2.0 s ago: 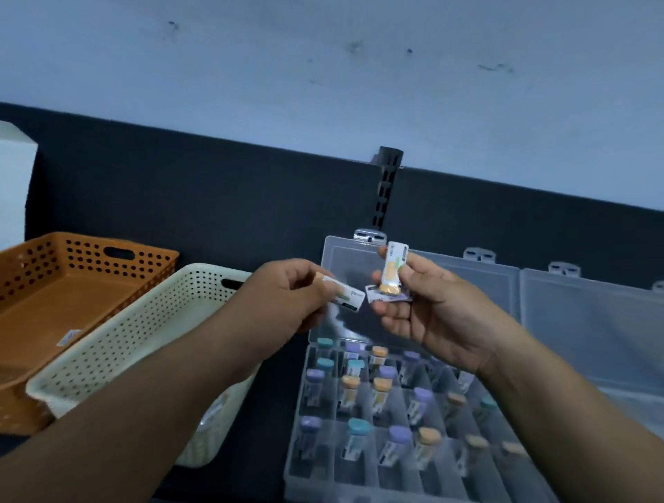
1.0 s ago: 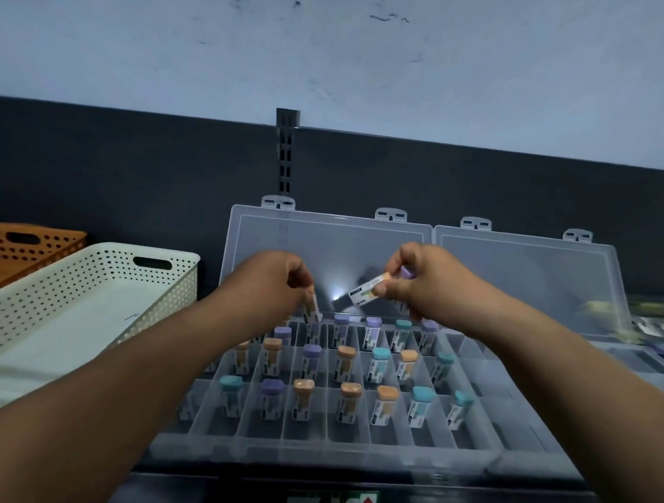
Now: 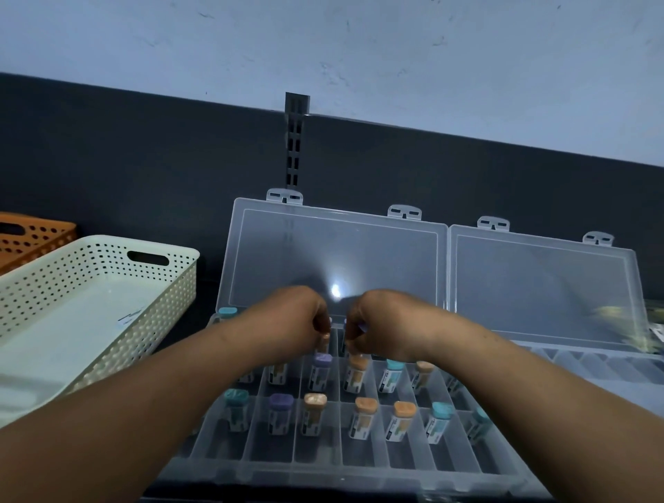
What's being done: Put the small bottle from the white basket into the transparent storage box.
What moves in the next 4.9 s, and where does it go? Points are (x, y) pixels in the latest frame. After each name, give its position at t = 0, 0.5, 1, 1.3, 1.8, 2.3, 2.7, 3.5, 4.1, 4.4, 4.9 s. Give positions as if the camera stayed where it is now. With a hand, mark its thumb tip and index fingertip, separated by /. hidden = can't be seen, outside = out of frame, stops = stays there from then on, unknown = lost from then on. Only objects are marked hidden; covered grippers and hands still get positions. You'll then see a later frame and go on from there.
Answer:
small purple-capped bottle: (380, 310) (373, 320) (415, 287) (426, 286) (410, 332) (391, 345) (392, 349) hidden hidden hidden hidden
small purple-capped bottle: hidden hidden hidden hidden hidden hidden hidden (78, 391) (78, 391) (78, 391) (90, 342)
small orange-capped bottle: hidden hidden hidden hidden hidden hidden hidden (139, 348) (139, 348) (139, 348) (135, 319)
left hand: (325, 334)/(331, 335) (324, 334)/(335, 328) (397, 302)/(401, 301) (408, 300)/(411, 298) (370, 339)/(355, 295) (353, 342)/(338, 288) (342, 339)/(330, 286) (78, 298)/(81, 251) (47, 324)/(60, 288) (46, 329)/(61, 292) (68, 340)/(79, 331)
right hand: (351, 343)/(352, 344) (355, 333)/(352, 333) (420, 297)/(394, 267) (434, 286)/(433, 277) (407, 313)/(406, 318) (384, 329)/(381, 333) (395, 334)/(385, 339) (118, 296)/(116, 258) (106, 390)/(82, 329) (73, 336)/(81, 286) (136, 344)/(107, 307)

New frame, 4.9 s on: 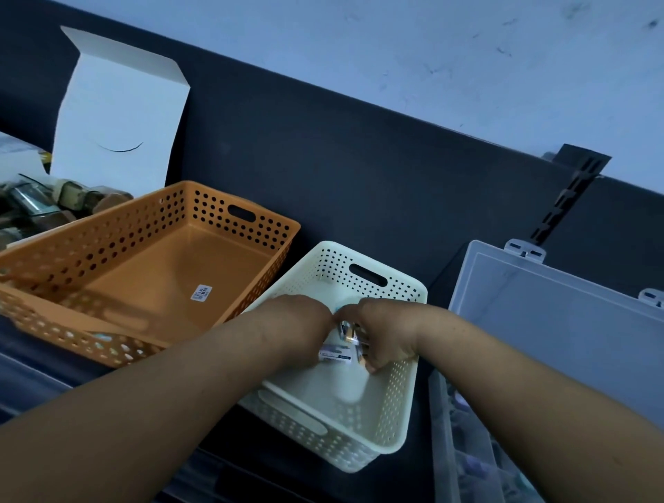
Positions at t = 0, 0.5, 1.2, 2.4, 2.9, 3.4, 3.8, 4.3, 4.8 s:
small teal-capped bottle: (343, 329) (333, 347) (330, 338) (459, 285) (631, 354) (620, 364) (606, 377) (609, 383) (615, 397)
small purple-capped bottle: (335, 355) (335, 334) (343, 320) (515, 345) outside outside outside outside outside
small orange-capped bottle: (355, 336) (347, 314) (391, 278) (562, 332) outside outside outside outside outside
small orange-capped bottle: hidden hidden (413, 296) (599, 363) outside hidden hidden hidden outside
left hand: (318, 348)/(317, 337) (325, 325)/(330, 326) (349, 291)/(360, 300) (524, 343)/(524, 330) outside outside outside outside outside
right hand: (367, 366)/(330, 316) (350, 351)/(331, 323) (394, 282)/(393, 266) (563, 351)/(556, 317) outside outside outside outside outside

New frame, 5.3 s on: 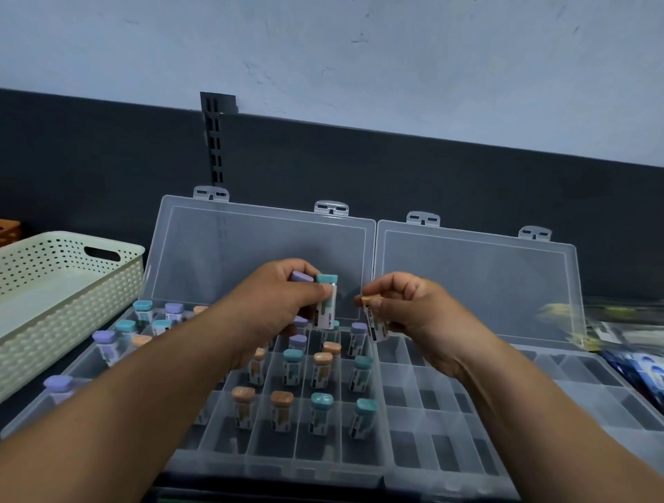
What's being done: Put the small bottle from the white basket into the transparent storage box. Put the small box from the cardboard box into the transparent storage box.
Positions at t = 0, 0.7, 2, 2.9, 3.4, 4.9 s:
small teal-capped bottle: (326, 301) (326, 314) (363, 350) (359, 388) (371, 395) hidden
small purple-capped bottle: (301, 279) (300, 289) (318, 328) (325, 388) (323, 390) hidden
small orange-capped bottle: (375, 317) (358, 341) hidden (362, 349) (362, 349) hidden
left hand: (331, 283)/(330, 290) (329, 303)/(331, 301) (334, 305)/(338, 319) (329, 380)/(334, 379) (326, 372)/(336, 370) outside
right hand: (366, 302)/(360, 296) (352, 335)/(351, 331) (365, 332)/(365, 333) (362, 380)/(357, 380) (368, 369)/(362, 374) outside

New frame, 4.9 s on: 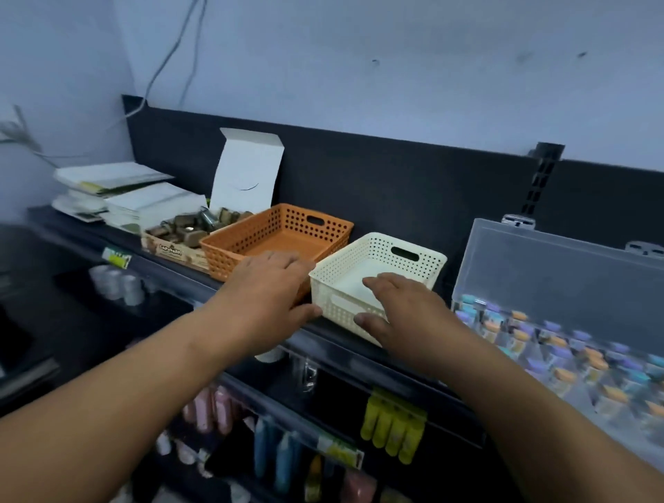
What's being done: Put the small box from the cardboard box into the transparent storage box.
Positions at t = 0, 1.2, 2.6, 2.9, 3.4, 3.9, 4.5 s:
small brown box: hidden hidden (316, 218) (463, 298) outside outside outside
small dark brown box: hidden hidden (365, 246) (547, 360) outside outside outside
left hand: (329, 303)/(322, 250) (186, 207)/(187, 186) (333, 181)/(330, 215) (488, 244)/(491, 289) outside outside outside
right hand: (353, 310)/(362, 270) (210, 211)/(220, 205) (341, 233)/(360, 219) (488, 358)/(523, 328) outside outside outside

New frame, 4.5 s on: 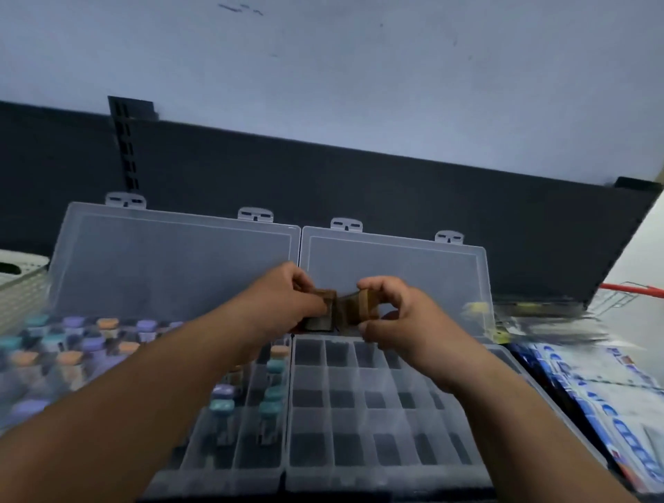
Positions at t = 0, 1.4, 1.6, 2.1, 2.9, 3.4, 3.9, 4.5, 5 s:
small brown box: (319, 310) (312, 349) stops
small dark brown box: (358, 308) (337, 351) stops
left hand: (324, 311)/(319, 293) (316, 336)/(300, 301) (266, 325)/(252, 270) outside unknown
right hand: (356, 323)/(354, 281) (322, 327)/(322, 300) (278, 317)/(273, 277) outside outside outside outside outside outside

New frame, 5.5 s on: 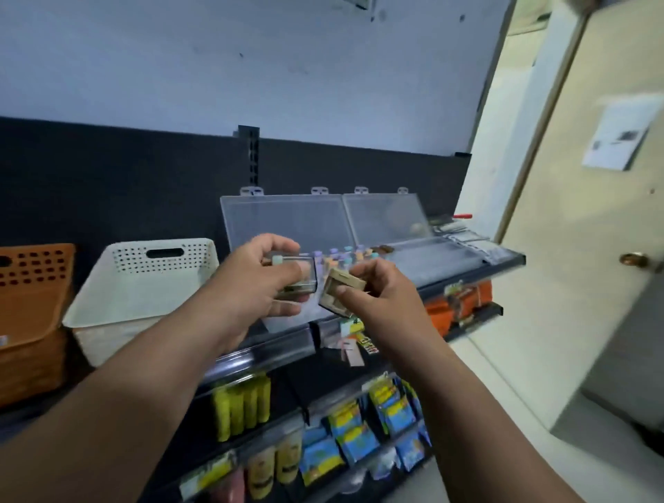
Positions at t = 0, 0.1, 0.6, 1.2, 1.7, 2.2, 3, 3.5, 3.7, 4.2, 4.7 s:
small green box: (295, 275) (343, 277) (430, 253) (414, 225) (402, 231) (398, 242) hidden hidden hidden hidden hidden
small beige box: (341, 292) (392, 294) (459, 267) (440, 224) (425, 224) (419, 235) (434, 235) hidden hidden hidden hidden
left hand: (306, 266)/(305, 255) (352, 263)/(350, 260) (432, 262)/(427, 242) (422, 231)/(416, 217) (411, 239)/(404, 231) (407, 247)/(397, 239) (361, 242)/(339, 218) (208, 355)/(129, 308) (81, 428)/outside outside outside
right hand: (334, 291)/(346, 279) (384, 287)/(390, 272) (458, 277)/(459, 249) (437, 226)/(439, 211) (413, 234)/(411, 226) (408, 248)/(401, 240) (367, 236)/(351, 218) (218, 328)/(178, 287) (108, 374)/(52, 318) outside outside

